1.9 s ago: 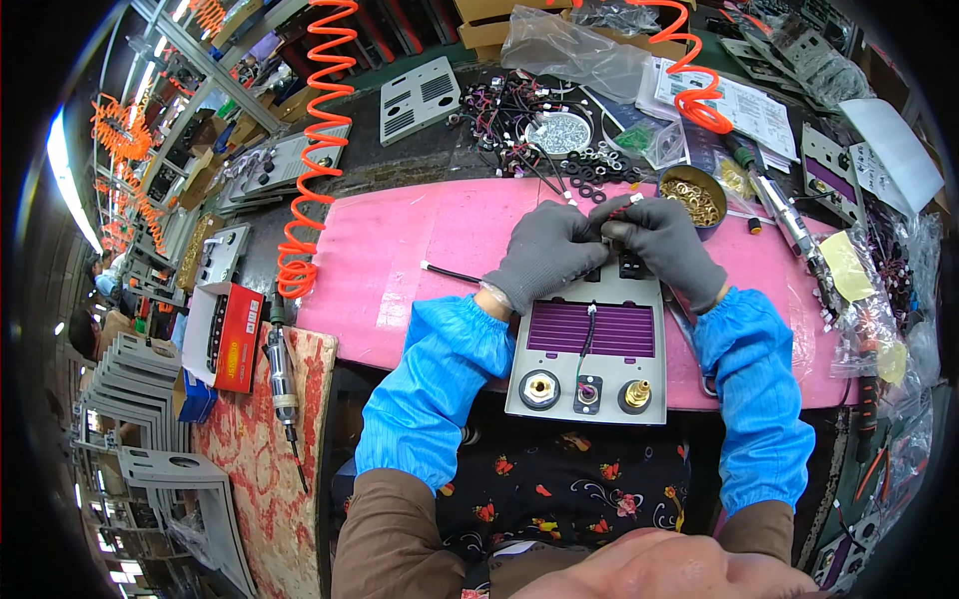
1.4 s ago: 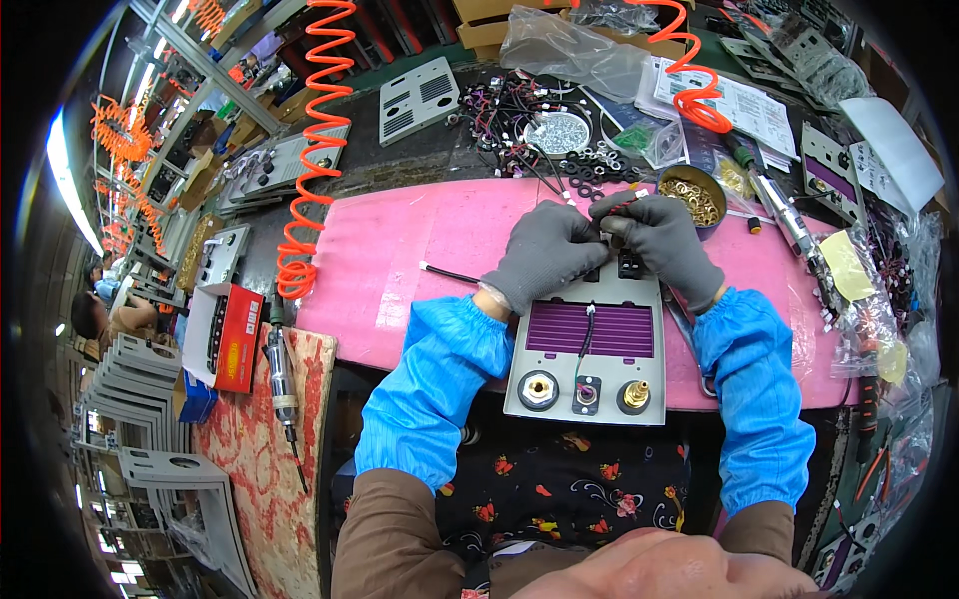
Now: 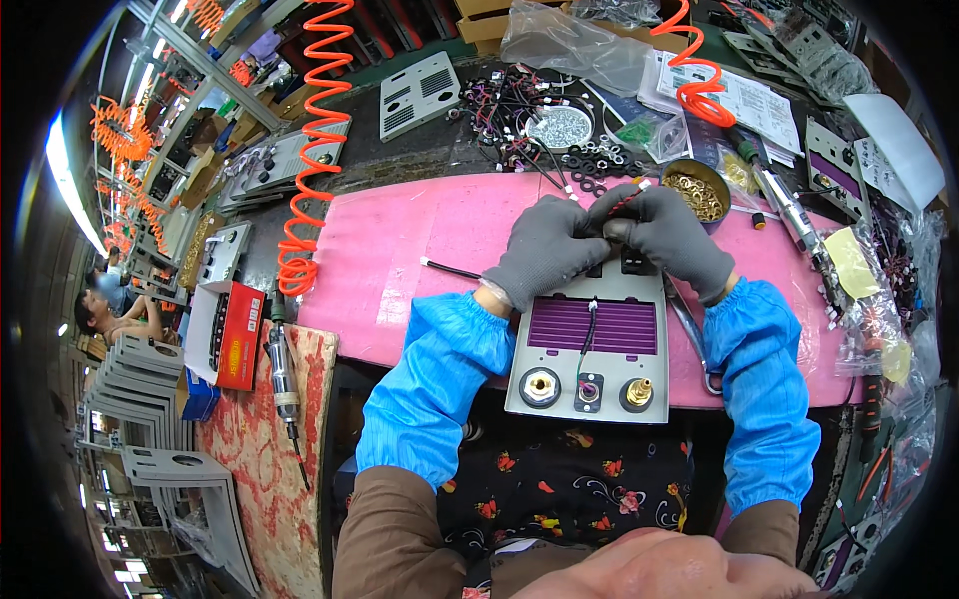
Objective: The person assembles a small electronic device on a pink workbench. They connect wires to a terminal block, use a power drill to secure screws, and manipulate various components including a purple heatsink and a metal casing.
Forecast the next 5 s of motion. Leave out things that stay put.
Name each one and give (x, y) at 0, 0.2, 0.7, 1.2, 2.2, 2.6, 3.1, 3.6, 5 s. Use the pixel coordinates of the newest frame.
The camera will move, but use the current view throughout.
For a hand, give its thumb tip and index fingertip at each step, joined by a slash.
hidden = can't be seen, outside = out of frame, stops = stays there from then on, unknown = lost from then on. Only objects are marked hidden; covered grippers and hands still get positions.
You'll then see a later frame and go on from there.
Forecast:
red-black wire with white plug: (626, 198) (619, 212) (622, 214) (610, 209) (630, 250) (614, 258) (632, 253) (635, 258) (628, 250)
left hand: (605, 249)/(596, 251) (600, 252)/(598, 245) (600, 283)/(613, 215) (604, 261)/(602, 218) (605, 254)/(596, 245) (604, 249)/(593, 238) (604, 252)/(599, 245) (602, 250)/(589, 241) (574, 193)/(593, 194)
right hand: (612, 232)/(599, 219) (609, 234)/(596, 221) (610, 247)/(598, 220) (608, 245)/(603, 227) (622, 235)/(617, 223) (619, 243)/(620, 235) (626, 243)/(628, 236) (622, 243)/(622, 236) (627, 248)/(606, 246)

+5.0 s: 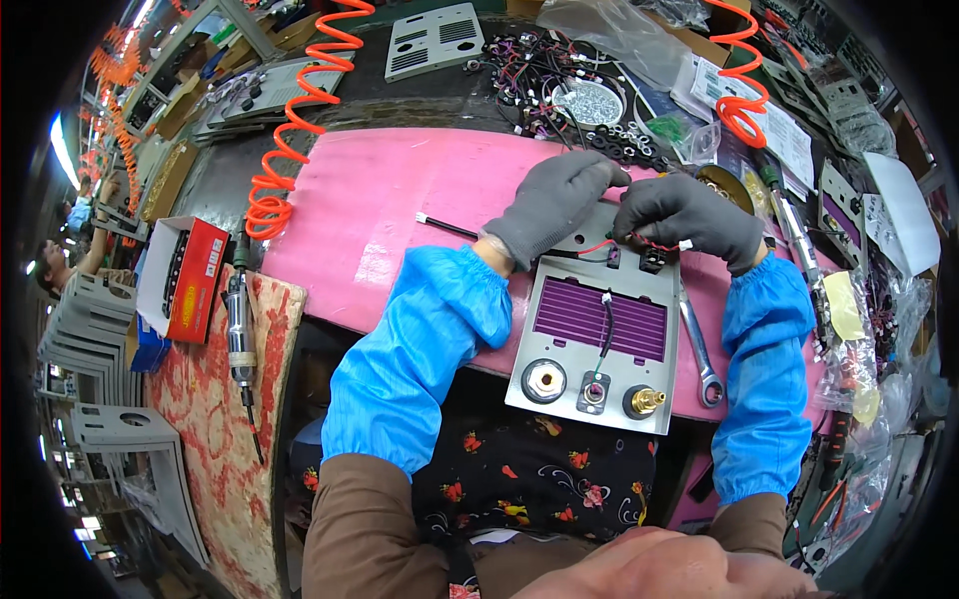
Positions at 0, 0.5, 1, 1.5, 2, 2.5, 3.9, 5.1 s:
grey metal panel with purple vent: (601, 317) (598, 319) (598, 317) (596, 320) (592, 320) (590, 316) (592, 298) (600, 300)
red-black wire with white plug: (656, 247) (656, 263) (643, 258) (645, 266) stops
clear plastic bag with yellow label: (848, 377) (848, 377) (848, 377) (848, 377) (848, 377) (848, 377) (853, 381) (861, 362)
left hand: (603, 173)/(617, 179) (603, 174)/(618, 184) (597, 233)/(609, 213) (604, 247)/(615, 230) (596, 241)/(605, 228) (593, 235)/(610, 227) (574, 203)/(598, 190) (591, 228)/(612, 199)
right hand: (646, 243)/(624, 236) (640, 244)/(622, 240) (628, 246)/(617, 236) (654, 225)/(634, 211) (629, 200)/(619, 178) (796, 361)/(807, 337) (838, 357)/(840, 352) (870, 372)/(873, 370)

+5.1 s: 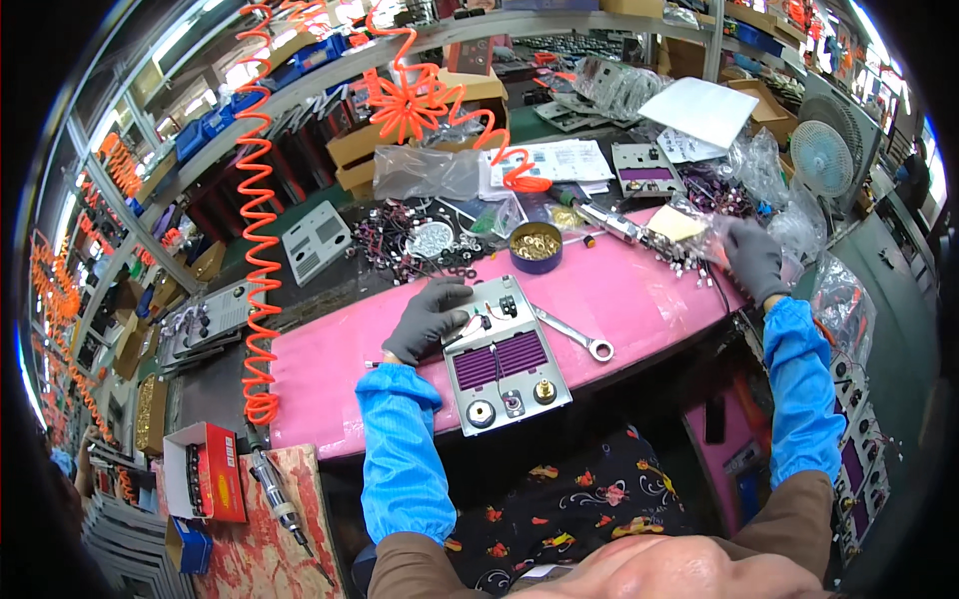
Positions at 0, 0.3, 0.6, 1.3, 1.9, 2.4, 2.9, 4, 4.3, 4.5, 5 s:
clear plastic bag with yellow label: (719, 243) (722, 236) (733, 258) stops
left hand: (465, 318)/(468, 293) (461, 321)/(466, 299) (462, 322)/(468, 296) (454, 324)/(460, 300) (467, 321)/(472, 304) stops
right hand: (731, 240)/(734, 236) (740, 214)/(742, 211) (764, 229)/(767, 224) (789, 287)/(799, 293) (482, 271)/(480, 271) (481, 268)/(476, 273) (474, 275)/(478, 282) (473, 276)/(476, 281) (473, 276)/(477, 281) (474, 278)/(474, 282) (476, 284)/(475, 286)

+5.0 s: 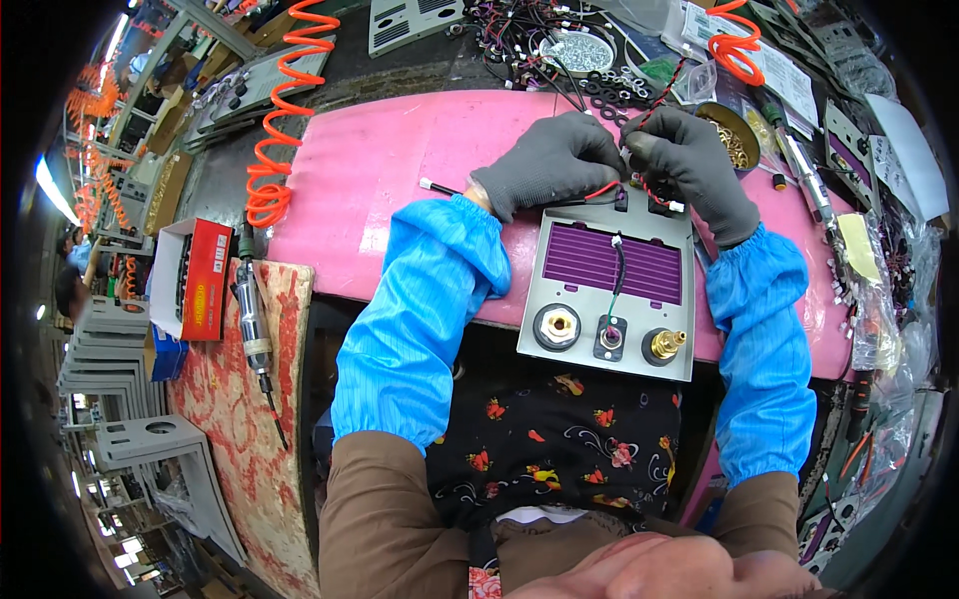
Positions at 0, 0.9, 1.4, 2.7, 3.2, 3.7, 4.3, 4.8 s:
red-black wire with white plug: (659, 97) (654, 106) (652, 122) (647, 150) (628, 159) (613, 196) (629, 225) (640, 221)
left hand: (610, 181)/(612, 170) (616, 176)/(609, 166) (611, 176)/(601, 163) (617, 174)/(611, 154) (611, 183)/(615, 148) (618, 183)/(623, 159) (616, 184)/(616, 170) (615, 182)/(612, 170)
right hand: (634, 139)/(628, 140) (632, 140)/(625, 140) (625, 148)/(623, 141) (626, 154)/(625, 147) (619, 175)/(614, 153) (638, 168)/(625, 152) (636, 152)/(632, 141) (644, 152)/(650, 148)

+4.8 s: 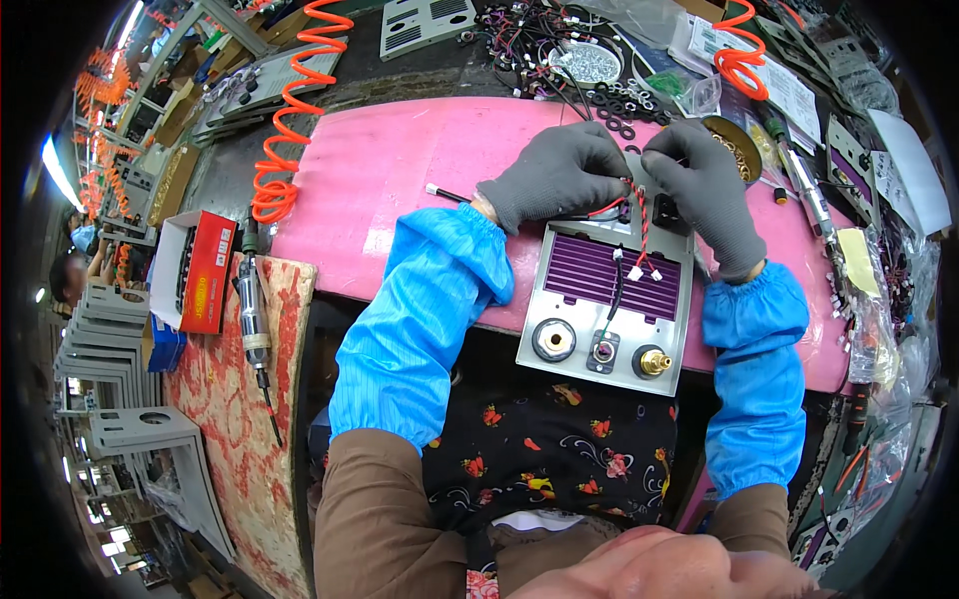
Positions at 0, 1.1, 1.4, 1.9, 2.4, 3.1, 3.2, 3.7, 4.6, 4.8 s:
grey metal panel with purple vent: (611, 276) (614, 275) (612, 275) (638, 281) (621, 272) stops
red-black wire with white plug: (641, 232) (631, 235) (596, 233) (604, 244) stops
potentiometer with twisted coloured wires: hidden hidden hidden hidden hidden hidden hidden (666, 446) (524, 387) (506, 379)
left hand: (618, 192)/(616, 181) (615, 184)/(620, 173) (612, 176)/(618, 161) (599, 152)/(617, 142) (551, 110)/(565, 113) (380, 121)/(410, 110) (349, 176)/(383, 149) (638, 483)/(648, 449) (529, 404)/(526, 407) (522, 416)/(532, 420)
right hand: (648, 163)/(653, 160) (639, 186)/(639, 185) (629, 184)/(628, 177) (667, 144)/(671, 144) (913, 301)/(916, 293) (926, 289)/(926, 286) unknown

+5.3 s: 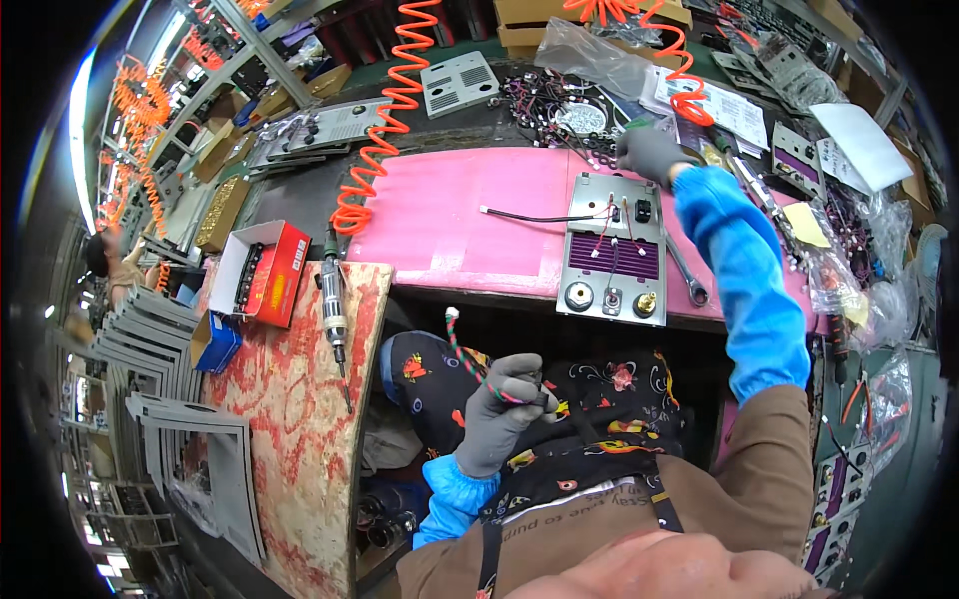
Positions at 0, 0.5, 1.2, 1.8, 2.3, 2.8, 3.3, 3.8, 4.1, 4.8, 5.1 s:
grey metal panel with purple vent: (613, 252) (613, 252) (613, 252) (613, 252) (613, 252) (613, 252) (618, 257) (541, 158) (495, 188) (477, 221) (476, 219)
potentiometer with twisted coloured wires: (494, 386) (513, 277) (605, 338) (606, 309) (579, 318) (575, 193) (598, 189) (498, 130) (442, 157) (396, 158) (398, 156)
left hand: (540, 409)/(532, 396) (542, 298)/(529, 271) (606, 355)/(606, 343) (617, 341)/(609, 327) (609, 358)/(600, 350) (576, 201)/(577, 188) (592, 203)/(586, 197) (525, 156)/(521, 132) (477, 188)/(461, 160) (447, 196)/(436, 170) (445, 197)/(436, 170)
right hand: (624, 166)/(624, 158) (616, 164)/(614, 158) (630, 332)/(630, 315) (624, 342)/(629, 304) (614, 357)/(620, 332) (681, 217)/(690, 203) (661, 210)/(659, 210) (563, 220)/(578, 171) (516, 247)/(521, 199) (600, 153)/(590, 124) (642, 142)/(627, 135)

